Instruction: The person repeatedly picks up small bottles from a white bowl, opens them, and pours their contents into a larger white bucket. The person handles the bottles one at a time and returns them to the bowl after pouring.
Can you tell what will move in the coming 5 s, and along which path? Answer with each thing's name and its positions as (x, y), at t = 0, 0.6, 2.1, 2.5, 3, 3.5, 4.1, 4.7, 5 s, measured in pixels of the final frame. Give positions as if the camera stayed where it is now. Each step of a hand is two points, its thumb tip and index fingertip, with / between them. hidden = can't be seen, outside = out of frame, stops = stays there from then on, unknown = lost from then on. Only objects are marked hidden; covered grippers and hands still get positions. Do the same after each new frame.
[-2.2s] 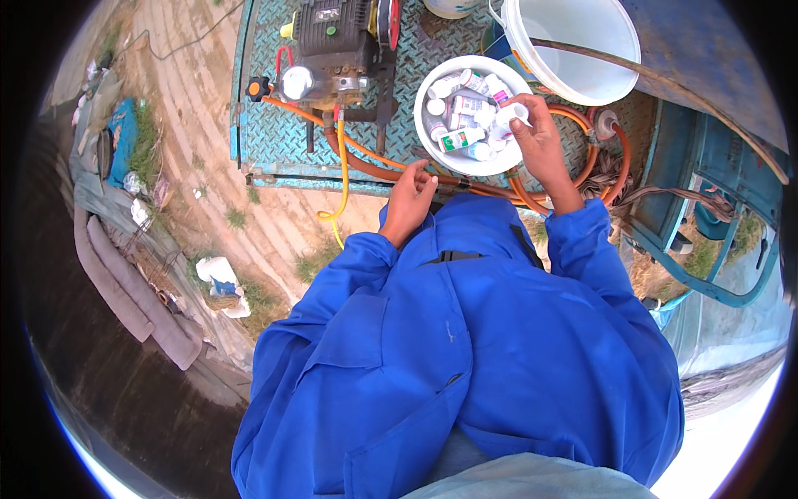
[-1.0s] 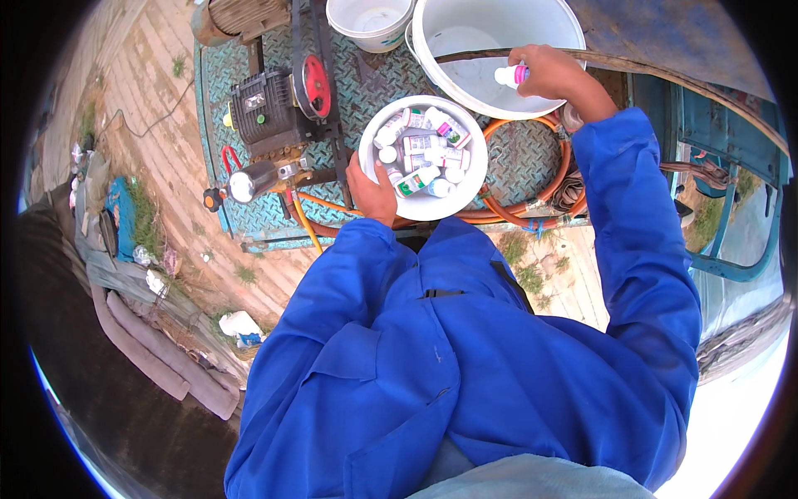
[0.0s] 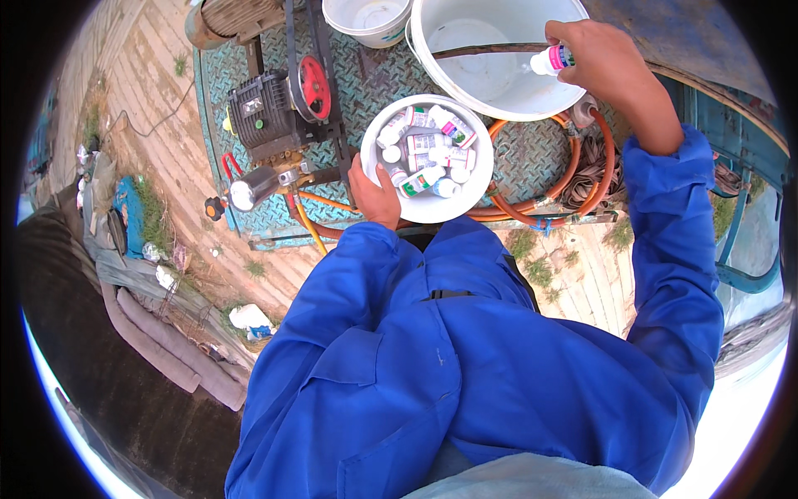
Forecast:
small white bottle with pink label: (554, 60) (562, 50) (525, 80) outside outside hidden hidden hidden hidden
left hand: (380, 165)/(358, 154) (384, 163)/(362, 152) (379, 168)/(360, 155) (390, 172)/(367, 159) (398, 178)/(373, 163) (392, 178)/(368, 165) (381, 181)/(358, 167) stops
right hand: (571, 69)/(556, 36) (581, 58)/(564, 25) (542, 79)/(534, 68) outside outside outside (469, 38)/(470, 34) (457, 35)/(454, 35) (465, 45)/(461, 41)

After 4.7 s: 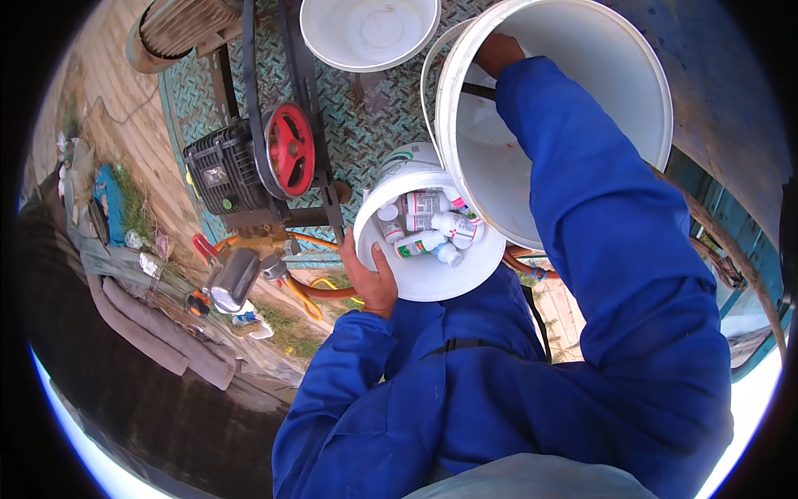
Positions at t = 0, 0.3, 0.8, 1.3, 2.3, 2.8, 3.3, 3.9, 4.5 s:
left hand: (375, 246)/(350, 229) (376, 247)/(351, 229) (376, 247)/(351, 229) (376, 243)/(350, 225) (377, 225)/(353, 208) (376, 217)/(351, 202) stops
right hand: (479, 48)/(474, 46) (485, 59)/(481, 52) (498, 48)/(498, 42) (607, 140)/(601, 123) unknown

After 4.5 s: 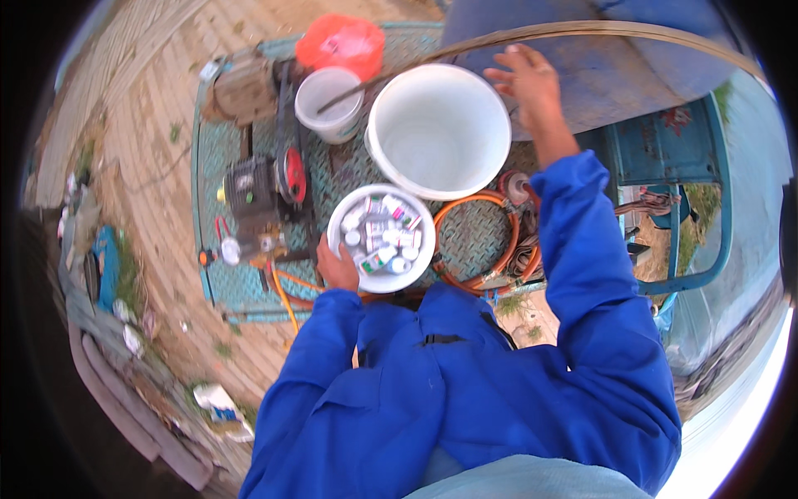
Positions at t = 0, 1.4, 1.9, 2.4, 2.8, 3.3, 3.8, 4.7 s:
white bottle with grey, red-striped label: hidden hidden hidden hidden (378, 231) (410, 186) (412, 211) (464, 145)
right hand: (508, 45)/(508, 49) (366, 243)/(366, 228) (370, 237)/(370, 228) (362, 243)/(375, 232) (355, 225)/(379, 229) (399, 160)/(391, 180) (413, 183)/(399, 197) (470, 132)/(474, 126)

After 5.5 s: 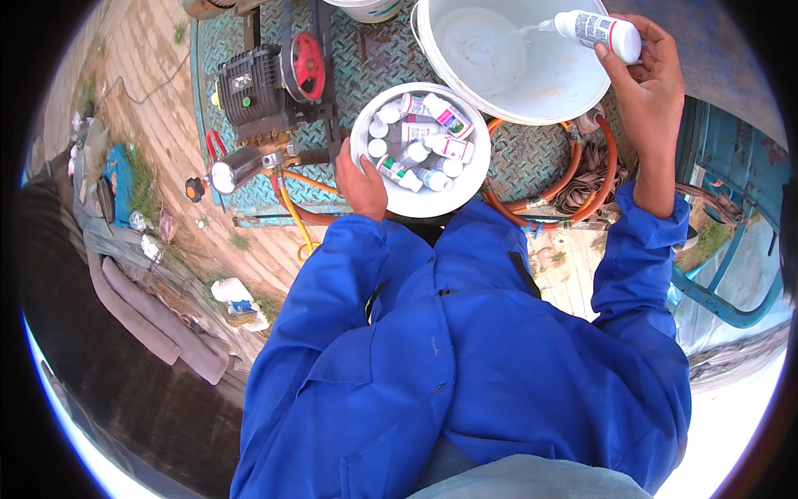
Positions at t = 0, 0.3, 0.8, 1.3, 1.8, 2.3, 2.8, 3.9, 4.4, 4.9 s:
white bottle with grey, red-striped label: (598, 34) (609, 41) (624, 42) (555, 41) (554, 53) hidden hidden hidden hidden hidden
white bottle with grey, red-striped label: hidden hidden hidden hidden hidden hidden hidden hidden (421, 148) (438, 139)
left hand: (364, 157)/(347, 139) (364, 157)/(348, 140) (367, 154)/(350, 137) (371, 154)/(352, 135) (374, 153)/(355, 134) (376, 154)/(358, 135) (376, 155)/(358, 135) (380, 154)/(359, 134) (380, 150)/(359, 134) (370, 149)/(356, 134)
right hand: (602, 45)/(622, 18) (610, 56)/(622, 15) (634, 65)/(647, 23) (574, 80)/(560, 54) (564, 62)/(556, 30) outside (434, 156)/(430, 133) (419, 143)/(421, 142) (398, 145)/(419, 140) (422, 113)/(431, 126)

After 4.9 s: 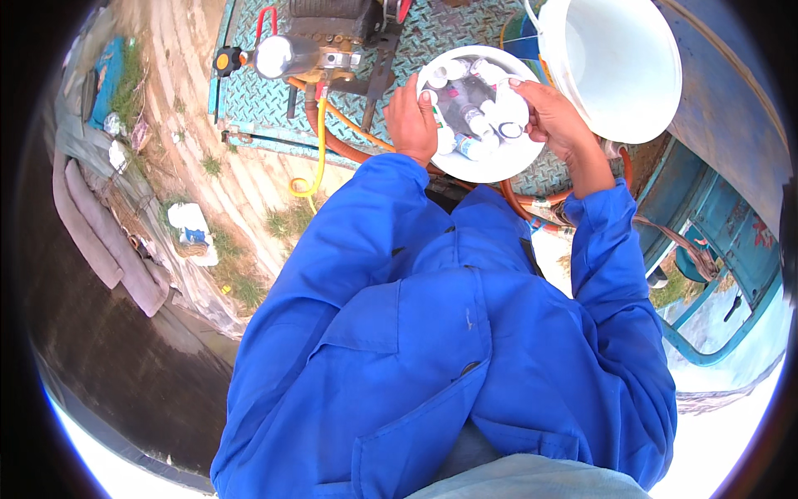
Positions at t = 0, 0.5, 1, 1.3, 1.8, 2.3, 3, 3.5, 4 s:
white bottle with grey, red-striped label: (510, 110) (543, 113) (663, 73) (676, 77) (692, 94) (699, 106) (638, 125) (642, 19) hidden
right hand: (508, 80)/(504, 96) (565, 91)/(536, 95) (667, 70)/(678, 65) (667, 83)/(695, 75) (686, 108)/(718, 93) (696, 119)/(722, 107) (641, 122)/(643, 95) (647, 35)/(651, 13) outside

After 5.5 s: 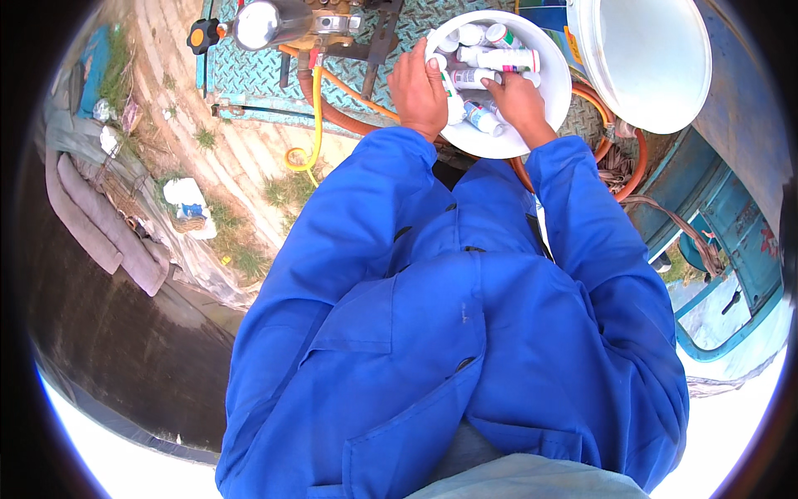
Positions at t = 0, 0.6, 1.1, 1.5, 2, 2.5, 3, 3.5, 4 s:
right hand: (483, 86)/(497, 85) (480, 117)/(477, 109) (503, 87)/(516, 54) (491, 121)/(501, 79) (464, 81)/(482, 65) (513, 58)/(511, 50) (506, 96)/(510, 75) (455, 93)/(451, 63) (463, 103)/(455, 74)

